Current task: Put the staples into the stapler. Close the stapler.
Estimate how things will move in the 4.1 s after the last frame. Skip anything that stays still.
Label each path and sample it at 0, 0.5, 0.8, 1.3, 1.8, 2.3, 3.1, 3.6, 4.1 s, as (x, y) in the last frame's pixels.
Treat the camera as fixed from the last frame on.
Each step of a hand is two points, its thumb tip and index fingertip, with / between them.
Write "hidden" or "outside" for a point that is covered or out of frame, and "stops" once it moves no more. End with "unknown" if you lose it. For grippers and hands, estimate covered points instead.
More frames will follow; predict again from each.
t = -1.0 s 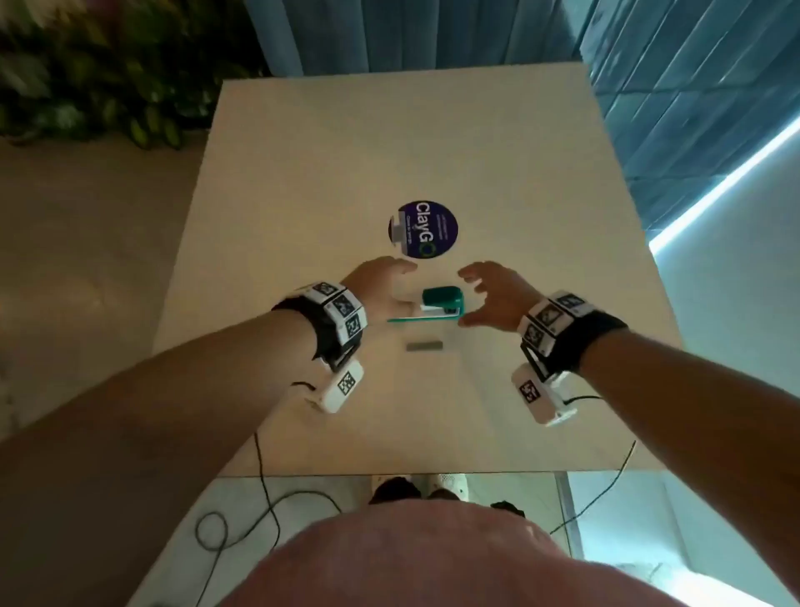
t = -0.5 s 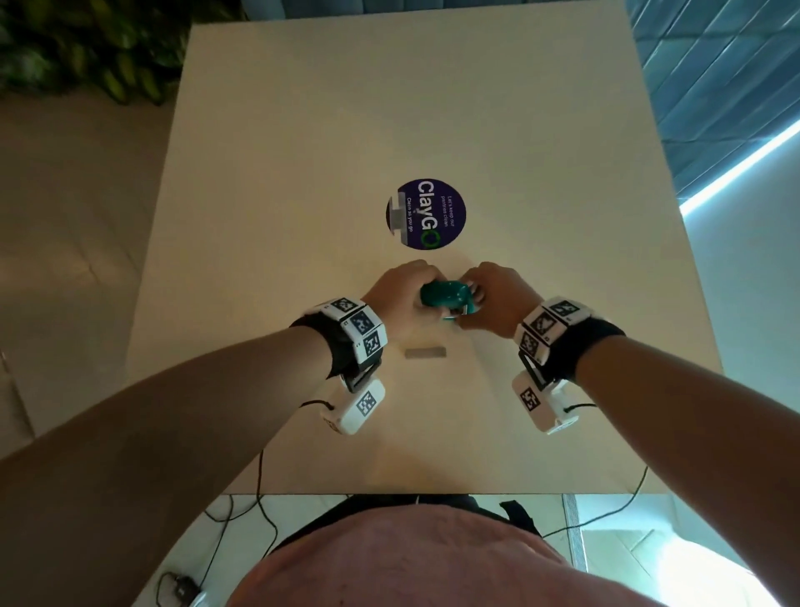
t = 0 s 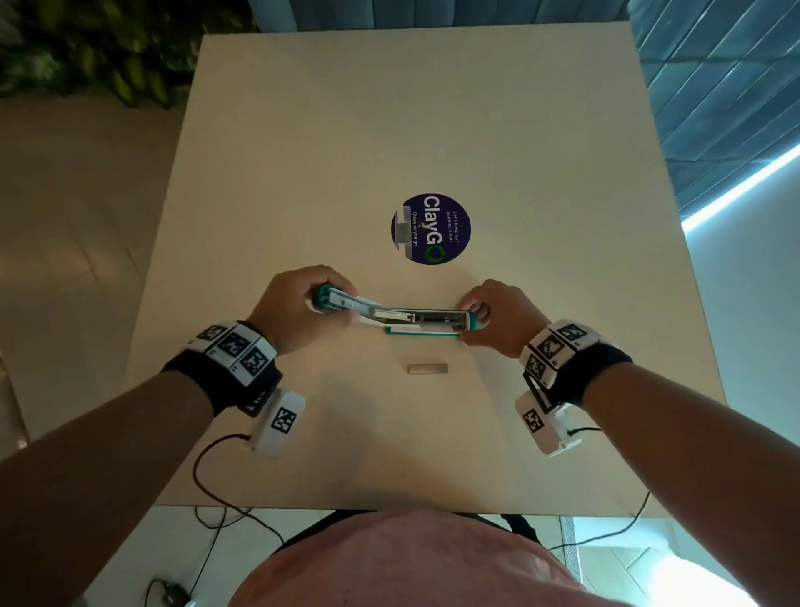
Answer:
teal and white stapler: (422, 320) (415, 320) (411, 319) (411, 321) (411, 321) (410, 321) (416, 323) (437, 310) (443, 317)
strip of metal staples: (428, 368) (428, 368) (428, 368) (431, 353) (442, 317) (440, 316) hidden hidden hidden
left hand: (356, 318)/(354, 298) (339, 325)/(345, 304) (339, 324)/(344, 304) (339, 326)/(345, 306) (338, 326)/(345, 307) (338, 328)/(345, 308) (316, 331)/(324, 306) (443, 317)/(451, 282) (426, 329)/(428, 306)
right hand: (460, 340)/(459, 314) (461, 340)/(461, 311) (427, 354)/(425, 325) (422, 357)/(417, 354) (435, 323)/(431, 318) (432, 317)/(425, 316) (460, 342)/(456, 311) stops

